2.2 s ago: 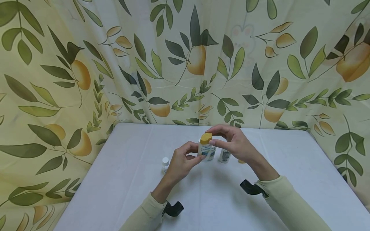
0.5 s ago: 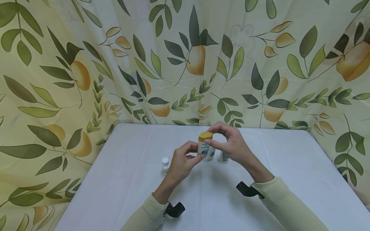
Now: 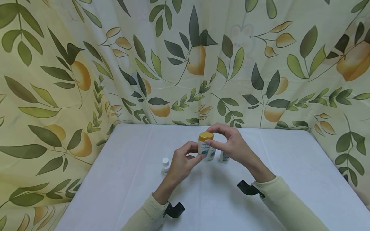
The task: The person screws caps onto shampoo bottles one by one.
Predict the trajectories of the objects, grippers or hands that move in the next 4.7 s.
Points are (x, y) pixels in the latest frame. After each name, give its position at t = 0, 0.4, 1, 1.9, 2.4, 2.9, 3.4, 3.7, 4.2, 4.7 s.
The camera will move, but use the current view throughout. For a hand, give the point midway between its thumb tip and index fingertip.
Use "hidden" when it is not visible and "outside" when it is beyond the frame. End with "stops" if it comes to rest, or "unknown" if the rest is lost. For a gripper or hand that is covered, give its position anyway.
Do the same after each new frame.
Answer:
small white shampoo bottle: (204, 149) (205, 150) (205, 148) (203, 150) (200, 152) (198, 156) (194, 159) (192, 160) (191, 162) (188, 164)
yellow bottle cap: (206, 136) (206, 137) (206, 135) (206, 138) (201, 142) (199, 146) (195, 147) (194, 149) (192, 151) (189, 154)
left hand: (211, 151) (211, 152) (211, 151) (210, 151) (207, 150) (205, 149) (202, 151) (200, 153) (198, 155) (195, 158)
right hand: (212, 138) (212, 139) (212, 137) (210, 139) (207, 143) (204, 147) (202, 148) (201, 150) (199, 152) (195, 155)

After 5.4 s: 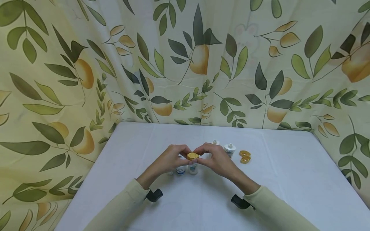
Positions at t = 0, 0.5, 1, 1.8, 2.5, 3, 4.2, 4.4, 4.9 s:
left hand: (199, 160) (198, 160) (200, 161) (206, 149) (213, 143) (218, 144) (222, 146) stops
right hand: (199, 157) (199, 157) (199, 157) (218, 154) (235, 154) (244, 159) (251, 161) stops

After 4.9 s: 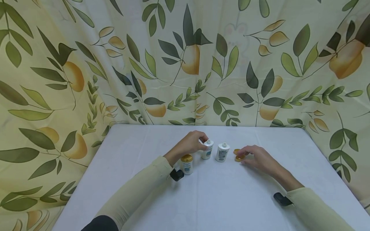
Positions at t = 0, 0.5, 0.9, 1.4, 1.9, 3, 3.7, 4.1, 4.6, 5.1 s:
small white shampoo bottle: (207, 150) (207, 150) (206, 150) (204, 145) (199, 138) (195, 136) (191, 136) (191, 135) (189, 136) (188, 138)
yellow bottle cap: (239, 158) (239, 159) (239, 159) (239, 159) (242, 155) (242, 147) (232, 141) (228, 141) stops
left hand: (215, 146) (215, 146) (215, 146) (212, 139) (206, 132) (201, 126) (198, 126) stops
right hand: (246, 159) (246, 157) (245, 159) (244, 161) (246, 157) (247, 148) (236, 142) (232, 141) stops

